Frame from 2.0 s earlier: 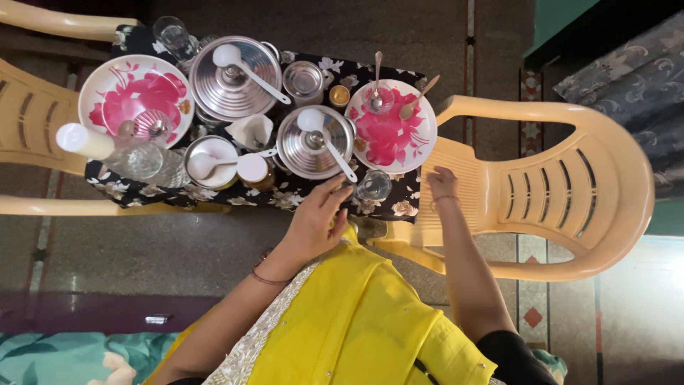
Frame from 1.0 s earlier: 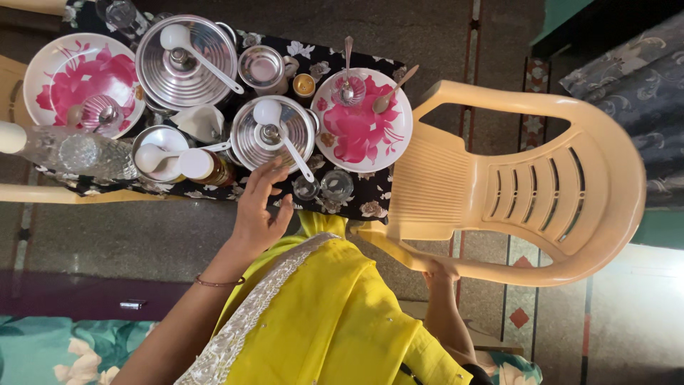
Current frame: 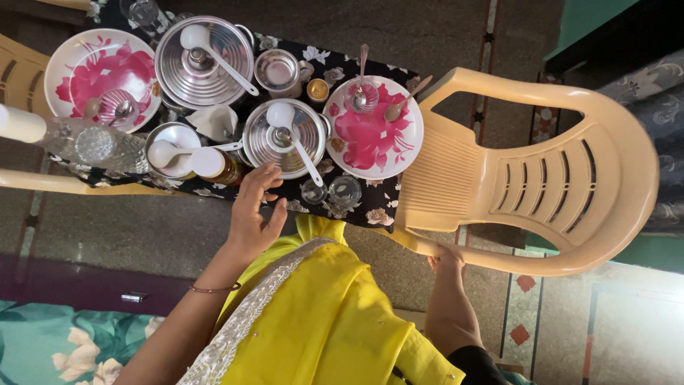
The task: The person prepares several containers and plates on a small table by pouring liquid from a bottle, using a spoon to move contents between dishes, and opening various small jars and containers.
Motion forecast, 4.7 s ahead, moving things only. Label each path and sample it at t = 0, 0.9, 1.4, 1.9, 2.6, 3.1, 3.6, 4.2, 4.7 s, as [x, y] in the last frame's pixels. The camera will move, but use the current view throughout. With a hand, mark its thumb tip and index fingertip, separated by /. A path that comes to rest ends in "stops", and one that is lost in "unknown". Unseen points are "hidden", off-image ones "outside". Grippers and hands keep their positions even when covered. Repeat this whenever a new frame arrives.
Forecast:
beige plastic armchair: [498, 182] [171, 115] stops
beige plastic armchair: [24, 86] [24, 86] [24, 86] [24, 86] [24, 86] [24, 86] [24, 86] [21, 84] [52, 81]
left hand: [285, 200]/[278, 171] [256, 204]/[248, 179] [155, 228]/[134, 207] outside outside outside outside outside outside
right hand: [434, 237]/[447, 236] [419, 161]/[456, 144] [319, 159]/[346, 126] [153, 193]/[153, 148] [37, 277]/[13, 249] [13, 238]/outside outside [9, 146]/[14, 120] [7, 157]/[19, 132]

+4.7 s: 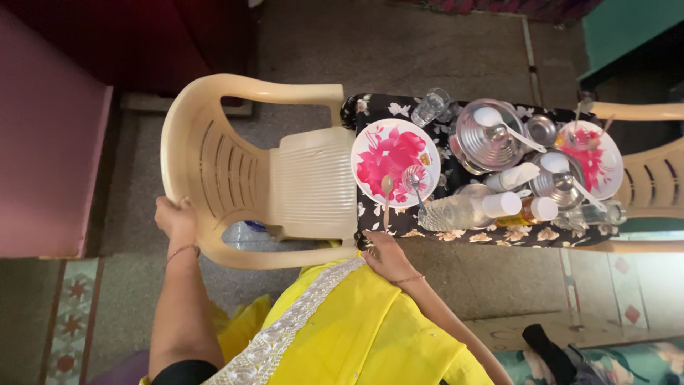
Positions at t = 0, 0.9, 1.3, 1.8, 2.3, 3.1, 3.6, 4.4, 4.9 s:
beige plastic armchair: [256, 184] [251, 186] [249, 186] [247, 191] [245, 189] [245, 189] [244, 187] [244, 188] [241, 181]
left hand: [188, 199]/[173, 202] [176, 202]/[163, 206] [173, 201]/[161, 205] [173, 209]/[160, 214] [168, 206]/[155, 210] [177, 217]/[165, 223] [180, 223]/[168, 231] [179, 226]/[170, 235] [178, 214]/[169, 221]
right hand: [364, 256]/[365, 232] [369, 271]/[372, 249] [373, 269]/[375, 251] [373, 268]/[376, 247] [372, 272]/[374, 252] [371, 275]/[373, 255] [373, 281]/[374, 266] [377, 285]/[378, 270] [380, 291]/[381, 275]

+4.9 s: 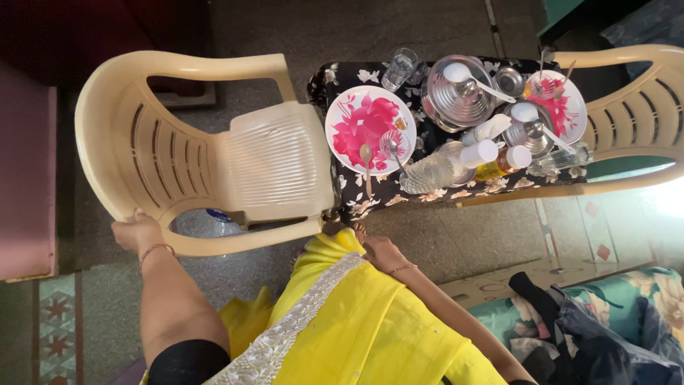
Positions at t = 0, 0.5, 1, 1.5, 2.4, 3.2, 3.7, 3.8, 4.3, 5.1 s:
clear water bottle with white cap: [444, 168] [444, 168] [444, 168] [444, 168] [444, 168] [444, 168] [445, 166] [442, 166] [429, 169] [423, 170]
left hand: [141, 211]/[131, 220] [148, 208]/[124, 220] [309, 160]/[301, 147] [321, 159]/[313, 153] [321, 158]/[313, 153] [387, 123]/[368, 101] [486, 169]/[477, 132] [482, 171]/[472, 133] [466, 167]/[457, 141] [456, 166]/[450, 150]
right hand: [364, 257]/[363, 242] [366, 256]/[365, 238] [366, 255]/[367, 237] [396, 253]/[402, 238] [440, 213]/[443, 200] [508, 172]/[516, 151] [490, 180]/[505, 146] [489, 179]/[504, 145] [490, 178]/[500, 142] [444, 188]/[446, 158]

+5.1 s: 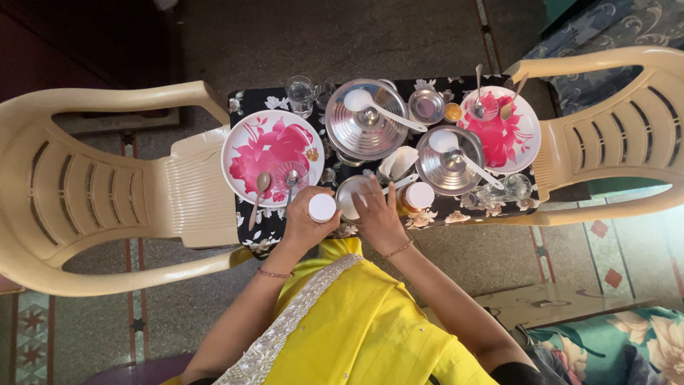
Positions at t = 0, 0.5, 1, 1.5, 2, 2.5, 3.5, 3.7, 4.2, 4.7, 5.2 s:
clear water bottle with white cap: [320, 211] [322, 212] [323, 212] [326, 212] [318, 208] [310, 216] [306, 211] [306, 209] [312, 209] [312, 213] [368, 189]
left hand: [340, 212]/[329, 195] [339, 216]/[328, 197] [338, 220]/[327, 198] [338, 222]/[329, 196] [336, 218]/[326, 191] [333, 217]/[318, 193] [341, 211]/[311, 191] [340, 213]/[309, 192] [334, 227]/[304, 199] [326, 235]/[299, 205] [331, 230]/[309, 207]
right hand: [357, 225]/[355, 193] [358, 222]/[355, 193] [355, 227]/[356, 192] [385, 229]/[399, 199] [446, 200]/[468, 167] [433, 199]/[451, 151] [388, 179]/[379, 130] [347, 205]/[323, 157] [318, 226]/[303, 198] [308, 232]/[300, 212] [382, 212]/[388, 180]

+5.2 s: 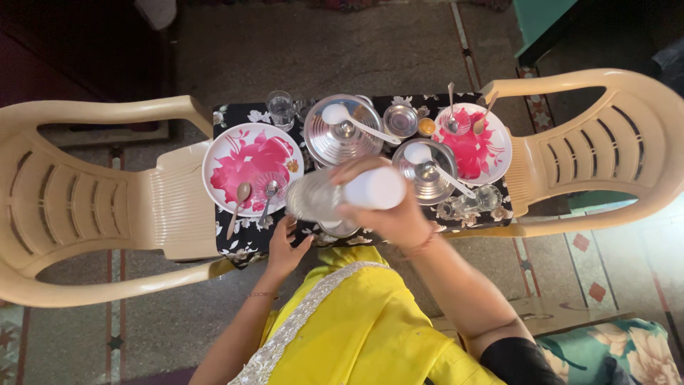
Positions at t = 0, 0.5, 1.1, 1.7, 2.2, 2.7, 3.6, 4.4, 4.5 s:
clear water bottle with white cap: [337, 195] [484, 40] [445, 62] [431, 65] [437, 63] stops
brownish metal spoon: [484, 115] [484, 115] [484, 115] [484, 115] [484, 115] [484, 115] [484, 115] [480, 102] [480, 102]
left hand: [311, 238]/[291, 215] [313, 232]/[301, 221] [310, 232]/[299, 228] [308, 236]/[297, 234] [307, 234]/[296, 233] [302, 238]/[297, 234] stops
right hand: [339, 213]/[344, 183] [490, 41]/[521, 7] [444, 48]/[453, 33] [427, 48]/[434, 31] [435, 48]/[443, 34] [431, 48]/[438, 33] [469, 64]/[470, 57] [456, 113]/[458, 112] [458, 113]/[460, 111]

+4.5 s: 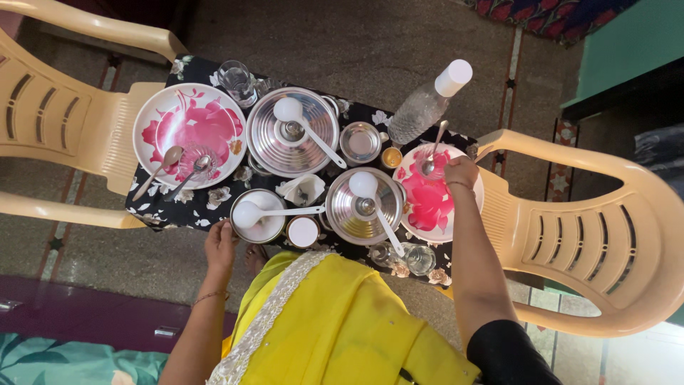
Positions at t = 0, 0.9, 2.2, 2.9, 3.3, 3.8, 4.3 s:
brownish metal spoon: [467, 163] [465, 164] [449, 158] stops
brownish metal spoon: [161, 167] [161, 167] [161, 167] [161, 167] [161, 167] [169, 153] [189, 152]
shiny steel spoon: [193, 172] [193, 172] [220, 152] [216, 156] [221, 158] stops
left hand: [226, 224]/[231, 221] [199, 199]/[199, 195] [212, 153]/[208, 138] [223, 175]/[212, 154] [229, 179]/[225, 164] [151, 163]/[136, 148] [184, 172]/[186, 174]
right hand: [446, 162]/[449, 161] [471, 167]/[473, 166] [404, 239]/[408, 228] [371, 232]/[375, 226] [362, 231]/[366, 225] [340, 228]/[343, 217] [305, 229]/[309, 219]

